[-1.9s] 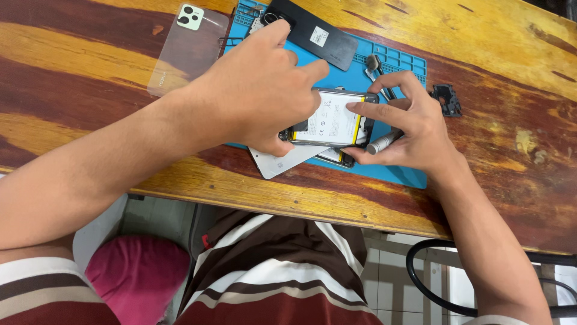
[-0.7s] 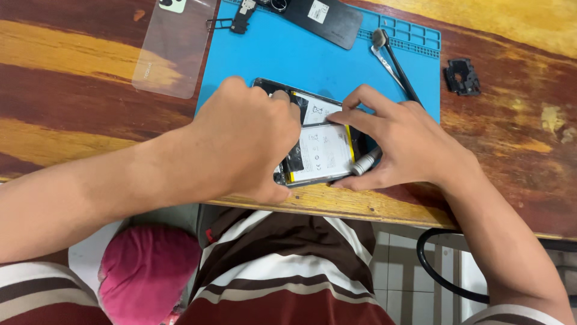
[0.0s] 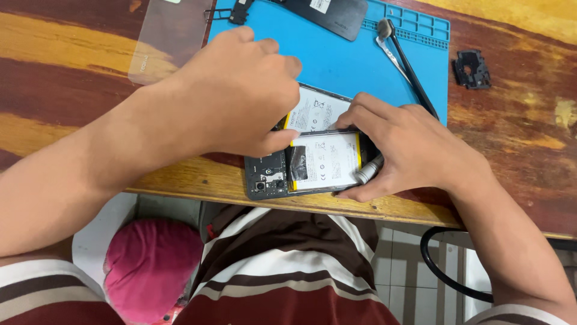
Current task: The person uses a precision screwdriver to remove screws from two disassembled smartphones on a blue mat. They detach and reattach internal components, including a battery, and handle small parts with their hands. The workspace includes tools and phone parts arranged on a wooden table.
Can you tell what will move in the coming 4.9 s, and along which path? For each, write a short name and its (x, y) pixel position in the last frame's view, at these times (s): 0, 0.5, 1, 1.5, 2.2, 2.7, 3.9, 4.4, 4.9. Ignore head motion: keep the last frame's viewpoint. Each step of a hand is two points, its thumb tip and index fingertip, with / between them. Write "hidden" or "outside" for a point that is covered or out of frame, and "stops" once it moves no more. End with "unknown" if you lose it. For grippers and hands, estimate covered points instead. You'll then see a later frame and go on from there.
black opened smartphone with exposed battery: (311, 163) (313, 165) (313, 162) (313, 162) (315, 162) (315, 167) (270, 7) outside (263, 18)
grey opened smartphone with exposed battery: (308, 110) (308, 110) (308, 110) (308, 110) (308, 110) (308, 110) (308, 110) (338, 92) (448, 38)
silver precision screwdriver: (369, 171) (369, 173) (369, 171) (370, 170) (373, 167) (371, 161) (374, 122) (382, 114) (473, 40)
left hand: (286, 138)/(264, 102) (281, 148)/(255, 110) (274, 146)/(248, 110) (274, 150)/(249, 112) (274, 149)/(249, 112) (279, 149)/(250, 113) outside outside outside
right hand: (347, 197)/(343, 126) (349, 197)/(346, 128) (348, 194)/(346, 127) (348, 193)/(345, 124) (360, 193)/(345, 125) (358, 195)/(342, 128) (328, 154)/(344, 68) (353, 145)/(374, 86) (431, 55)/(474, 73)

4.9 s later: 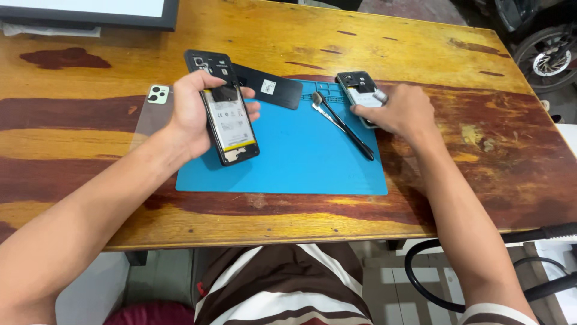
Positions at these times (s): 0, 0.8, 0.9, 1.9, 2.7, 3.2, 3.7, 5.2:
black opened smartphone with exposed battery: (225, 108) (259, 119) (269, 121) (286, 101) (279, 130) (273, 147) (270, 150) (272, 157)
silver precision screwdriver: (380, 96) (328, 133) (312, 158) (348, 115) (319, 152) (316, 172) (323, 161) (322, 135)
left hand: (216, 76)/(249, 89) (254, 86)/(269, 95) (262, 90)/(271, 100) (244, 72)/(256, 78) (247, 151)/(253, 107) (240, 167)/(249, 124) (238, 178)/(250, 125) (275, 183)/(286, 139)
right hand: (355, 111)/(392, 117) (302, 145)/(316, 102) (288, 174)/(291, 121) (321, 107)/(314, 121) (309, 145)/(303, 129) (296, 174)/(284, 156) (300, 172)/(293, 147) (319, 143)/(318, 136)

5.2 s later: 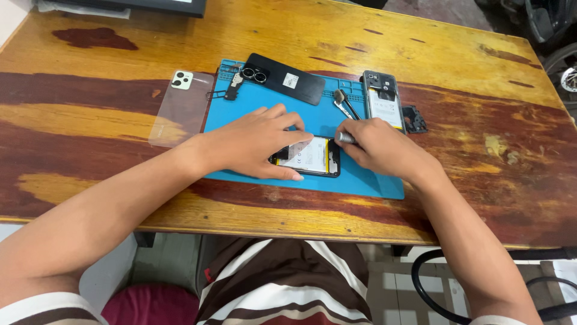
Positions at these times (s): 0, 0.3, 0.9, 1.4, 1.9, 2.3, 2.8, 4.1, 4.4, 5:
black opened smartphone with exposed battery: (296, 155) (296, 155) (296, 155) (296, 155) (296, 156) (286, 157) stops
silver precision screwdriver: (346, 137) (345, 136) (347, 137) (347, 141) (350, 137) (359, 118) (352, 120) (341, 116) stops
left hand: (296, 182)/(310, 139) (296, 182)/(311, 139) (295, 181)/(311, 139) (295, 182)/(310, 140) (296, 183)/(311, 140) (281, 182)/(296, 143) stops
right hand: (342, 145)/(341, 138) (339, 144)/(344, 139) (344, 145)/(344, 135) (343, 148)/(338, 138) (340, 144)/(336, 135) (358, 113)/(358, 111) (350, 114)/(350, 116) (324, 124)/(344, 88) (324, 121)/(338, 83) (327, 118)/(338, 79)

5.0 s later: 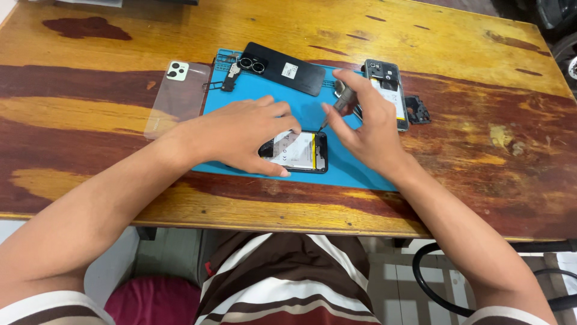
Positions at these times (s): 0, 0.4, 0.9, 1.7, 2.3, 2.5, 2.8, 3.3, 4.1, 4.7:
left hand: (281, 177)/(295, 134) (281, 177)/(294, 134) (281, 177)/(295, 134) (282, 177)/(296, 134) (281, 177)/(294, 133) (281, 177)/(295, 134) (282, 178)/(294, 134) (283, 177)/(295, 134) (282, 177)/(295, 134) (302, 148)/(303, 135)
right hand: (325, 110)/(336, 70) (322, 118)/(328, 77) (323, 108)/(348, 75) (319, 119)/(345, 82) (318, 118)/(341, 79) (319, 116)/(345, 76) (318, 113)/(342, 77) (318, 113)/(343, 80) (333, 103)/(358, 76) (331, 113)/(360, 84)

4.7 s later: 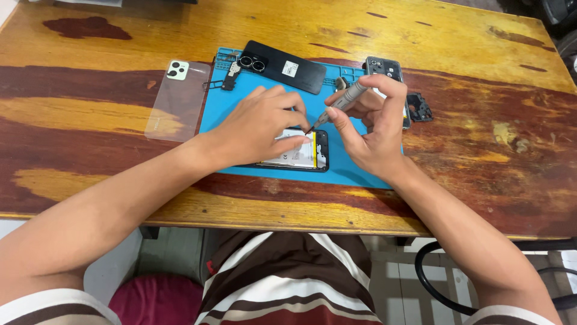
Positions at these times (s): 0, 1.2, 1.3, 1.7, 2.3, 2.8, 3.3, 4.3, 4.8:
silver precision screwdriver: (339, 105) (339, 116) (339, 115) (339, 118) (331, 114) (333, 112) (336, 110) (349, 107) (342, 131)
left hand: (304, 147)/(304, 134) (284, 119)/(278, 115) (285, 120)/(277, 114) (289, 118)/(274, 113) (293, 120)/(280, 121) (309, 134)/(319, 115) (317, 126)/(297, 136) (307, 144)/(307, 136) (276, 110)/(274, 104)
right hand: (332, 111)/(361, 82) (321, 120)/(350, 99) (322, 122)/(347, 101) (324, 121)/(348, 103) (328, 126)/(341, 98) (328, 127)/(338, 101) (326, 122)/(340, 98) (342, 107)/(375, 88) (334, 123)/(353, 104)

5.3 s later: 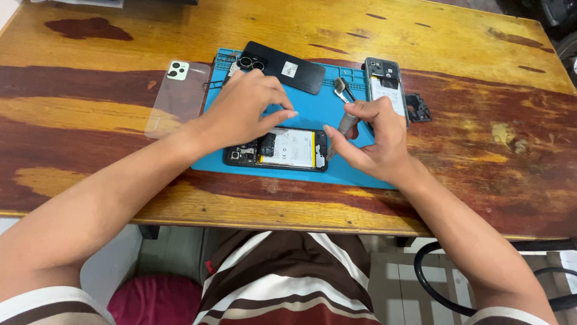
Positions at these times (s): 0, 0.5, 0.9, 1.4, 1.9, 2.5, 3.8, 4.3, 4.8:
silver precision screwdriver: (343, 129) (332, 140) (341, 143) (340, 147) (347, 141) (346, 141) (359, 126) (360, 116) (355, 127)
left hand: (292, 119)/(287, 115) (312, 145)/(317, 135) (322, 166)/(324, 141) (323, 177)/(293, 167) (315, 175)/(318, 165) (312, 180)/(316, 166) (301, 133)/(303, 128) (276, 111)/(278, 109) (243, 161)/(255, 112)
right hand: (329, 128)/(351, 111) (341, 153)/(340, 127) (344, 128)/(359, 125) (343, 125)/(356, 126) (357, 115)/(371, 118) (350, 117)/(363, 121) (377, 97)/(388, 102) (370, 90)/(380, 90) (353, 103)/(368, 96)

